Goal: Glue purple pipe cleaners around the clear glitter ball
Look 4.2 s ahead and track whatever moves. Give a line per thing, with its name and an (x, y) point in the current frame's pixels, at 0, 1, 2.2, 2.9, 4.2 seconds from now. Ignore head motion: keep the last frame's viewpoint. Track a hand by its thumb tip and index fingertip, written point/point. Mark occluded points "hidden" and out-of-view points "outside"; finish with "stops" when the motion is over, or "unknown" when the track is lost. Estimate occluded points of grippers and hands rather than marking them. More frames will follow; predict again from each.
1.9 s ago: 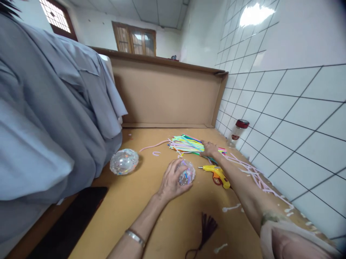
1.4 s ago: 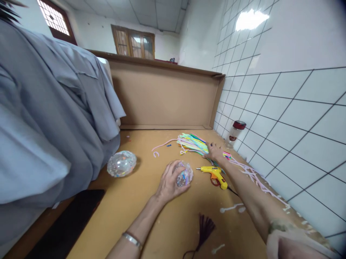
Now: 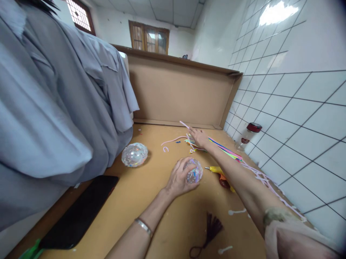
purple pipe cleaner: (189, 128) (207, 228) (206, 219) (212, 225) (212, 228)
left hand: (197, 182)/(197, 167) (194, 178)/(188, 162) (194, 178)/(188, 162) (199, 184)/(194, 165) (195, 178)/(190, 162)
right hand: (192, 140)/(187, 130) (201, 190)/(193, 189) (202, 182)/(192, 182) (201, 177)/(193, 171) (217, 173)/(228, 177)

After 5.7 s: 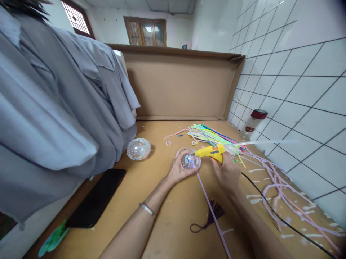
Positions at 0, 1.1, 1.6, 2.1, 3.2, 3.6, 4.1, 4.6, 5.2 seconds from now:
yellow hot glue gun: (212, 152) (212, 152) (211, 151) (211, 152) (211, 151) (213, 151) (212, 151) (212, 151) (219, 149)

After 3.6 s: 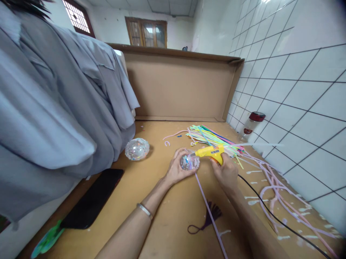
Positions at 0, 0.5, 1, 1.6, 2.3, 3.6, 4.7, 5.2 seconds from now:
yellow hot glue gun: (212, 152) (210, 152) (211, 152) (218, 150) (229, 162) stops
purple pipe cleaner: (208, 209) (208, 209) (209, 210) (209, 211) (208, 207) (221, 192) (224, 197) (221, 199)
right hand: (212, 157)/(215, 157) (211, 157)/(214, 158) (212, 158)/(215, 159) (217, 156)/(221, 157) (207, 166)/(206, 169) (202, 168)/(192, 164) (198, 165)/(191, 162) (195, 163)/(189, 160)

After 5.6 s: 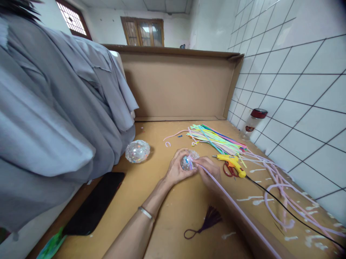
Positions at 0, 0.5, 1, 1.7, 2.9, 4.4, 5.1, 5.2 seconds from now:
purple pipe cleaner: (232, 199) (226, 198) (230, 201) (235, 202) (242, 196) (238, 204) (228, 205) (230, 205)

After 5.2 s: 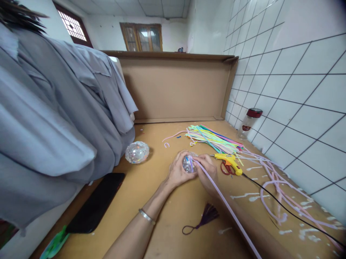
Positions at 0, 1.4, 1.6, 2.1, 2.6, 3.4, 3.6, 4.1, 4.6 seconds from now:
clear glitter ball: (189, 163) (193, 169) (194, 169) (192, 167) (189, 165) (190, 165) stops
purple pipe cleaner: (224, 200) (268, 193) (256, 171) (248, 156) (240, 135) (279, 180) hidden hidden hidden
left hand: (196, 172)/(191, 155) (197, 177)/(194, 161) (197, 178)/(194, 162) (196, 177)/(192, 161) (193, 173)/(187, 158) stops
right hand: (195, 162)/(190, 158) (201, 159)/(198, 162) (201, 159)/(200, 161) (206, 155)/(206, 157) (211, 156)/(212, 160) (246, 161)/(242, 160) (225, 150)/(223, 151) (214, 134)/(212, 131) (205, 145)/(207, 142)

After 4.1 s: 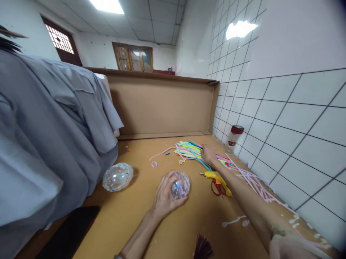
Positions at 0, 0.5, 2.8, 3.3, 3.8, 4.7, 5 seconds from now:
purple pipe cleaner: hidden hidden (198, 152) (203, 151) (208, 128) (227, 213) (219, 151)
right hand: (203, 150)/(201, 147) (194, 162)/(197, 159) (191, 156)/(194, 153) (193, 147)/(195, 147) (201, 134)/(200, 136) (197, 170)/(191, 169) (220, 156)/(220, 158)

